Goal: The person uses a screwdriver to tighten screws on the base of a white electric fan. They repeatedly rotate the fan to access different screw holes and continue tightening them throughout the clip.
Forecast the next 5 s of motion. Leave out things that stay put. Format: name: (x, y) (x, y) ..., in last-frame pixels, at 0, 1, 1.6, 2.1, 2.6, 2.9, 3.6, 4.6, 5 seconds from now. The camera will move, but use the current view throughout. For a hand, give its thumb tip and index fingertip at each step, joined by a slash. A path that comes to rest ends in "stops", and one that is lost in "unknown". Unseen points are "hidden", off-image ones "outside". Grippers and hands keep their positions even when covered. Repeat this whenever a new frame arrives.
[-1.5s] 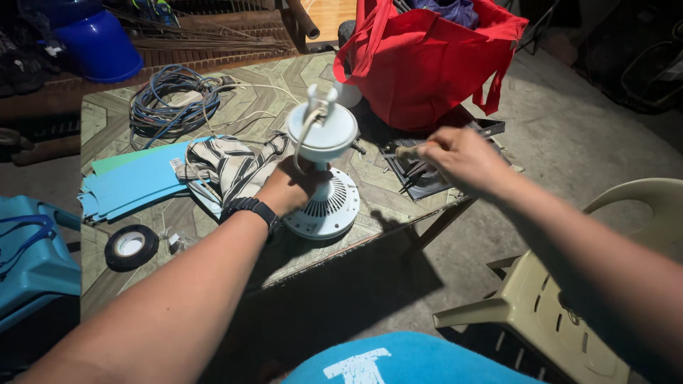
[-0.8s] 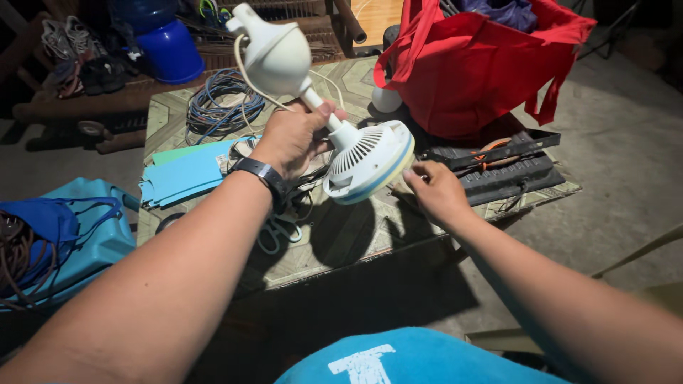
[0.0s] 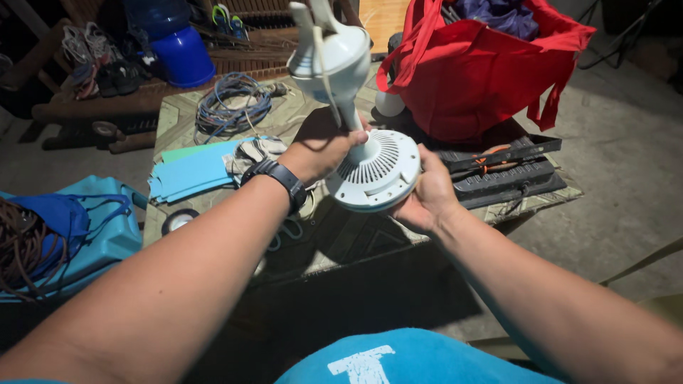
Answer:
white electric fan: (353, 126) (327, 172) (333, 171) (327, 169) (326, 168) (328, 170) (324, 171) (335, 173) (335, 173)
orange-handled screwdriver: hidden (373, 189) (347, 178) stops
left hand: (364, 136)/(365, 131) (334, 182)/(330, 173) (337, 183)/(325, 177) (334, 186)/(325, 182) (332, 181)/(326, 176) (333, 184)/(325, 177) (310, 235)/(292, 222) (326, 235)/(296, 196) (329, 235)/(296, 198)
right hand: (412, 146)/(373, 148) (419, 213)/(421, 206) (381, 195)/(381, 193) (380, 183)/(381, 185) (374, 193)/(380, 187) (378, 190)/(379, 189) (363, 210)/(364, 214) (350, 233)/(356, 230) (351, 233)/(356, 229)

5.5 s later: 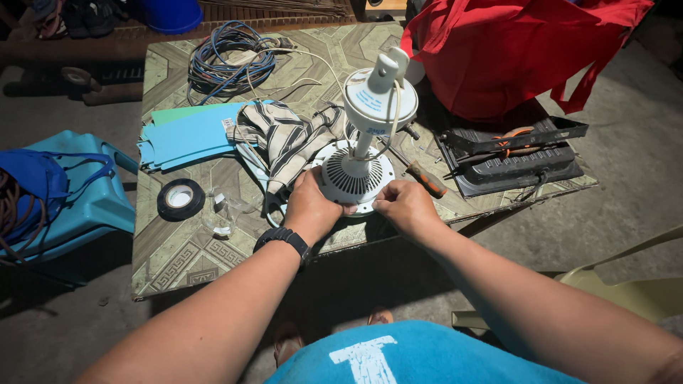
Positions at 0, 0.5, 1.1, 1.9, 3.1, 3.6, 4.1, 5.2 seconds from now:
orange-handled screwdriver: (414, 171) (414, 171) (414, 171) (409, 175) (439, 202) (436, 202) (436, 200) (443, 198)
left hand: (354, 210)/(327, 172) (353, 210)/(328, 174) (352, 208)/(331, 172) (350, 208)/(332, 173) (349, 203)/(321, 169) (348, 203)/(324, 170) (349, 205)/(325, 170) (356, 212)/(330, 186)
right hand: (378, 205)/(384, 206) (375, 205)/(379, 206) (373, 208)/(379, 204) (430, 189)/(445, 167) (461, 176)/(458, 167) (458, 175)/(455, 168) (462, 170)/(456, 174) (472, 166)/(466, 171)

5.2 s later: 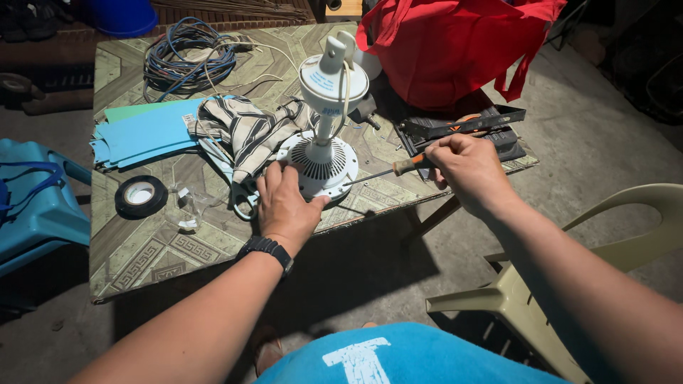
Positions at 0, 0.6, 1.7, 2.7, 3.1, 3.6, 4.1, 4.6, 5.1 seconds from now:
white electric fan: (324, 129) (325, 128) (325, 129) (323, 132) (324, 134) (323, 132) (323, 133) (323, 138) (321, 145)
orange-handled screwdriver: (400, 167) (394, 169) (391, 166) (392, 166) (390, 166) (392, 166) (389, 166) (376, 172) (361, 178)
left hand: (326, 200)/(299, 176) (323, 198)/(299, 178) (324, 199)/(297, 175) (337, 193)/(336, 196) (338, 197)/(338, 196) (340, 197)/(336, 194) (339, 197)/(336, 193) (340, 200)/(335, 203) (337, 208)/(333, 203)
right hand: (429, 148)/(424, 154) (420, 147)/(417, 153) (417, 146)/(414, 152) (414, 147)/(413, 152) (412, 147)/(411, 152) (414, 147)/(413, 151) (410, 147)/(409, 152) (395, 170)/(391, 152) (369, 173)/(379, 160)

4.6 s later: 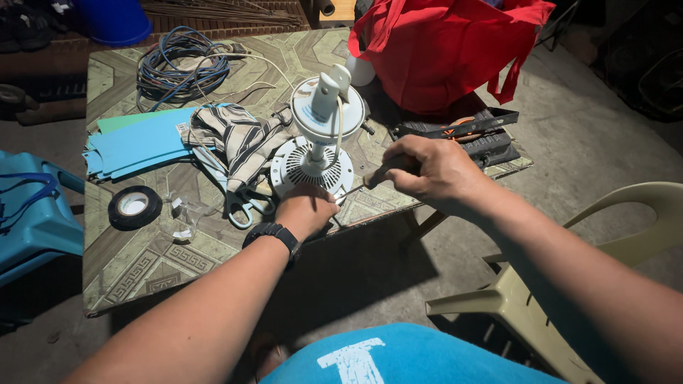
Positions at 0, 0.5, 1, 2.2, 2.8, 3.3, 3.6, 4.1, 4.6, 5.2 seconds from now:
white electric fan: (319, 144) (317, 152) (321, 147) (336, 138) (333, 140) (336, 137) stops
orange-handled screwdriver: (372, 179) (357, 186) (354, 184) (358, 173) (369, 168) (375, 171) (366, 166) stops
left hand: (338, 206)/(333, 210) (334, 215)/(330, 209) (304, 206)/(283, 185) (311, 194)/(297, 166) (299, 201)/(295, 162) (301, 197)/(298, 164) (302, 196)/(297, 169) (303, 197)/(282, 167) (302, 198)/(291, 171) (305, 196)/(289, 172)
right hand: (391, 177)/(387, 159) (365, 181)/(375, 167) (353, 174)/(376, 166) (353, 161)/(353, 137) (375, 150)/(376, 133) (376, 159)/(385, 144) (369, 150)/(382, 137) (363, 137)/(366, 128) (352, 148)/(347, 123) (362, 145)/(363, 123)

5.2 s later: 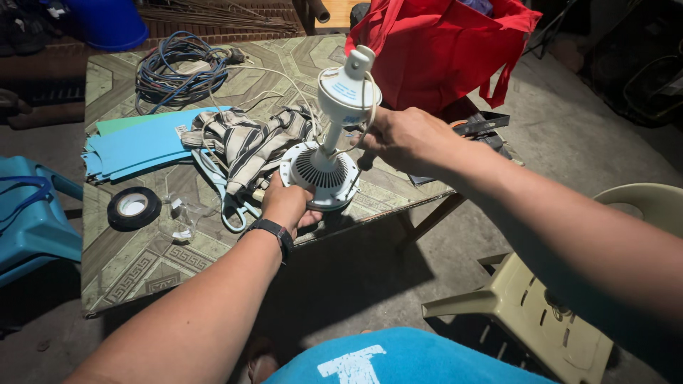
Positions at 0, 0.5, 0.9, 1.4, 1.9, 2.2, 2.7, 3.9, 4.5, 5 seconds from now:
left hand: (306, 196)/(289, 173) (308, 194)/(298, 172) (305, 200)/(296, 175) (304, 199)/(297, 178) (311, 184)/(290, 152) (344, 159)/(326, 153) (335, 167)/(327, 151) (335, 170)/(321, 156) (335, 162)/(326, 151) (332, 164)/(323, 154)
right hand: (363, 144)/(363, 124) (363, 153)/(358, 125) (361, 153)/(359, 128) (368, 152)/(367, 133) (376, 155)/(363, 134) (374, 158)/(363, 138) (373, 163)/(370, 143) (372, 163)/(379, 147) (366, 161)/(368, 137) (363, 158)/(378, 139)

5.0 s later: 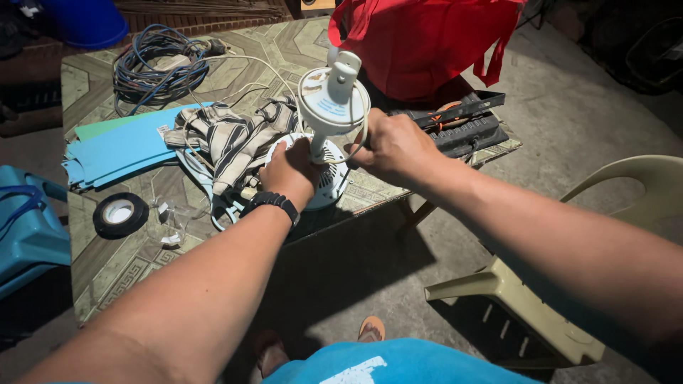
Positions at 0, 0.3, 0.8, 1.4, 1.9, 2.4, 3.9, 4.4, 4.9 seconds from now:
white electric fan: (321, 139) (317, 130) (309, 138) (308, 143) (309, 139) (313, 137) stops
orange-handled screwdriver: (352, 162) (384, 130) (420, 155) (353, 125) (336, 135) (392, 131) (362, 155) (373, 152) (368, 156)
right hand: (351, 154)/(366, 132) (394, 114)/(406, 114) (410, 169)/(406, 164) (350, 146)/(352, 136) (340, 151)/(339, 139) (378, 145)/(379, 139) (351, 173)/(354, 168) (360, 166)/(359, 161) (360, 173)/(356, 170)

